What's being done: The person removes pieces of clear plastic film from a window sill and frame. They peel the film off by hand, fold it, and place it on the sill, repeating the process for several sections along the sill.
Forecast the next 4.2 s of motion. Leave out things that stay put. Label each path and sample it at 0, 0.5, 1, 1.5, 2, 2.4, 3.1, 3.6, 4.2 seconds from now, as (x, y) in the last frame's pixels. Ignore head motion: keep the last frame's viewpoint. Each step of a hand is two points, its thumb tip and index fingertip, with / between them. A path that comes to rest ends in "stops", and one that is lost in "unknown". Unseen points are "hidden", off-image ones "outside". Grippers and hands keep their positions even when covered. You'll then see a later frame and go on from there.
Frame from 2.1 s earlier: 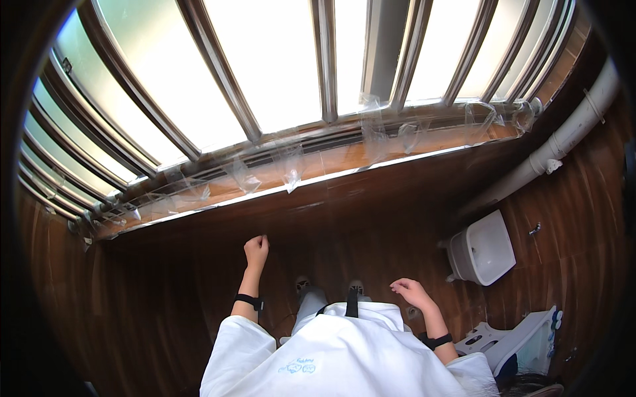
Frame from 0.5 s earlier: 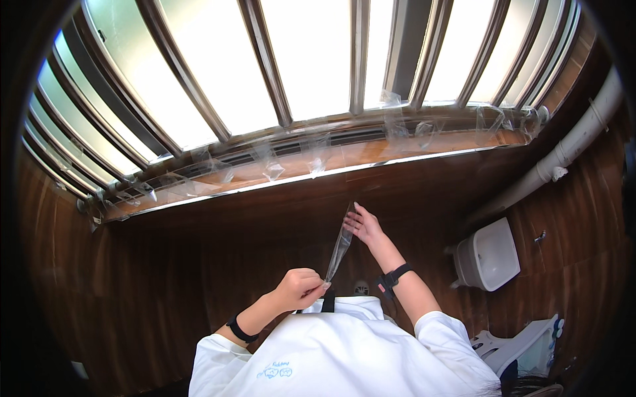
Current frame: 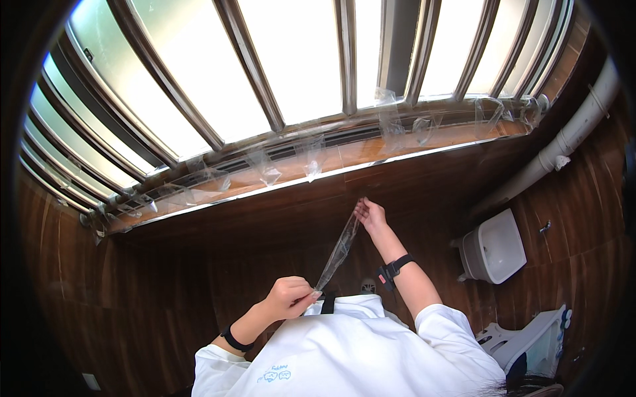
long strip of clear plastic film: (343, 243) (337, 243) (341, 237) (347, 234) (343, 237) (345, 236) (352, 226) (353, 227) (358, 228)
left hand: (318, 296)/(311, 300) (289, 292)/(282, 301) (322, 240)/(315, 230) (350, 222)/(348, 218) (346, 221)/(345, 217) (346, 221)/(345, 218) (347, 220)/(346, 218) (348, 221)/(347, 219) (355, 222)/(353, 220)
right hand: (365, 198)/(361, 200) (363, 203)/(359, 206) (354, 210)/(354, 209) (358, 215)/(355, 211) (352, 224)/(349, 219) (354, 224)/(356, 218) (360, 215)/(353, 214) (358, 219)/(356, 222) (368, 219)/(364, 221)

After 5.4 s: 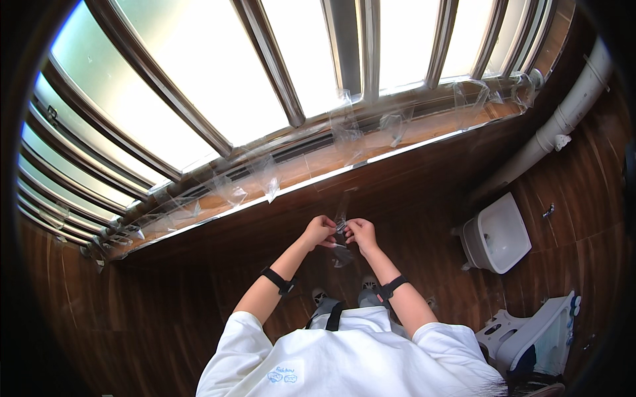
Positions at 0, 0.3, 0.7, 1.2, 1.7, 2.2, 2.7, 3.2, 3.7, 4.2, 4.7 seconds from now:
left hand: (335, 230)/(334, 227) (338, 229)/(337, 226) (337, 229)/(335, 226) (337, 230)/(335, 227) (337, 229)/(336, 226) (343, 231)/(342, 229) (352, 214)/(349, 217) (347, 218)/(346, 223) stops
right hand: (348, 222)/(345, 224) (351, 220)/(348, 221) (346, 218)/(341, 222) (343, 216)/(343, 226) (347, 217)/(347, 225) (354, 220)/(353, 227) (354, 221)/(354, 227) (356, 226)/(356, 232) (360, 225)/(356, 236) (352, 221)/(346, 224) (354, 219)/(347, 220)

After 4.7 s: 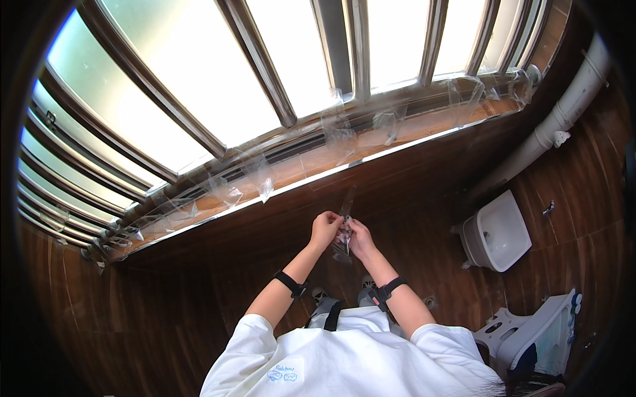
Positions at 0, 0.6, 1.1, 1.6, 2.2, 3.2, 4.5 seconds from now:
long strip of clear plastic film: (344, 234) (350, 230) (348, 231) (346, 231) (349, 232) (337, 236) (303, 235)
left hand: (342, 218)/(341, 221) (346, 217)/(345, 221) (345, 216)/(343, 221) (343, 218)/(341, 222) (345, 218)/(343, 223) (334, 231)/(337, 230) (300, 236)/(299, 234)
right hand: (351, 219)/(344, 219) (360, 220)/(358, 225) (358, 207)/(346, 211) (353, 214)/(349, 221) (354, 215)/(353, 218) (344, 240)/(345, 242) (318, 227)/(328, 232)

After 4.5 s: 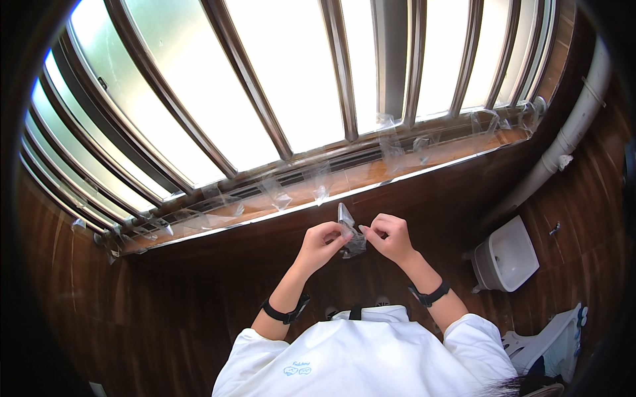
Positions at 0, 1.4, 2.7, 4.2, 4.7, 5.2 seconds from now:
long strip of clear plastic film: (352, 236) (328, 240) (320, 227) (291, 229) (293, 230) (296, 239)
left hand: (349, 236)/(347, 235) (321, 233)/(324, 237) (314, 236)/(310, 238) (285, 230)/(282, 229) (279, 231)/(276, 231) (284, 238)/(281, 239)
right hand: (366, 229)/(373, 234) (341, 235)/(345, 236) (352, 194)/(349, 212) (341, 213)/(336, 212) (330, 238)/(323, 237) (332, 236)/(341, 247)

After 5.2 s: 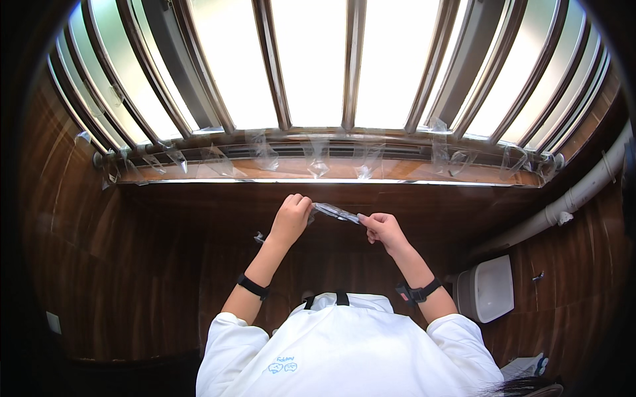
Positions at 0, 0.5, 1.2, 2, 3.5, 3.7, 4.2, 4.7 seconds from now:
long strip of clear plastic film: (324, 209) (326, 212) (331, 215) (343, 219) (350, 228) (361, 230) (360, 226) (344, 240)
right hand: (361, 216)/(365, 228) (363, 217)/(359, 230) (375, 217)/(374, 235) (381, 189)/(370, 204) (407, 234)/(401, 240) (437, 221)/(427, 232) (439, 187)/(422, 188) (405, 198)/(387, 200)

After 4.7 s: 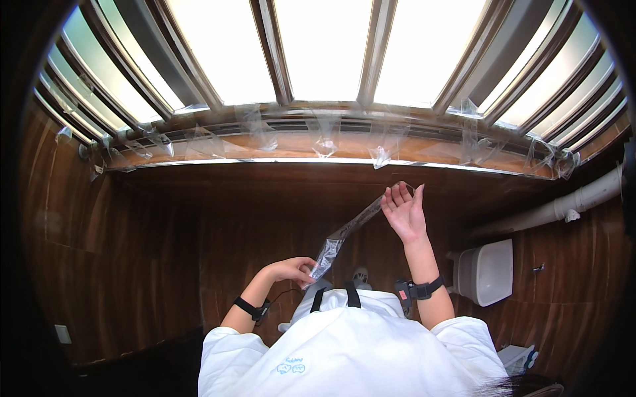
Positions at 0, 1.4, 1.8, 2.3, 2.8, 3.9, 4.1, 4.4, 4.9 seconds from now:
long strip of clear plastic film: (352, 226) (363, 232) (359, 231) (353, 227) (354, 232) (355, 211) (359, 217) (368, 226) (367, 238)
left hand: (314, 281)/(319, 270) (294, 250)/(284, 250) (289, 247)/(283, 246) (275, 239)/(273, 241) (278, 239)/(276, 243) (282, 219)/(274, 216) (288, 231)/(285, 226) (291, 253)/(296, 250) (307, 277)/(313, 272)
right hand: (422, 184)/(402, 185) (454, 205)/(437, 203) (451, 207)/(438, 207) (439, 214)/(437, 216) (437, 222)/(438, 223) (449, 207)/(441, 205) (452, 206)/(442, 204) (453, 205)/(446, 201) (442, 195)/(434, 197)

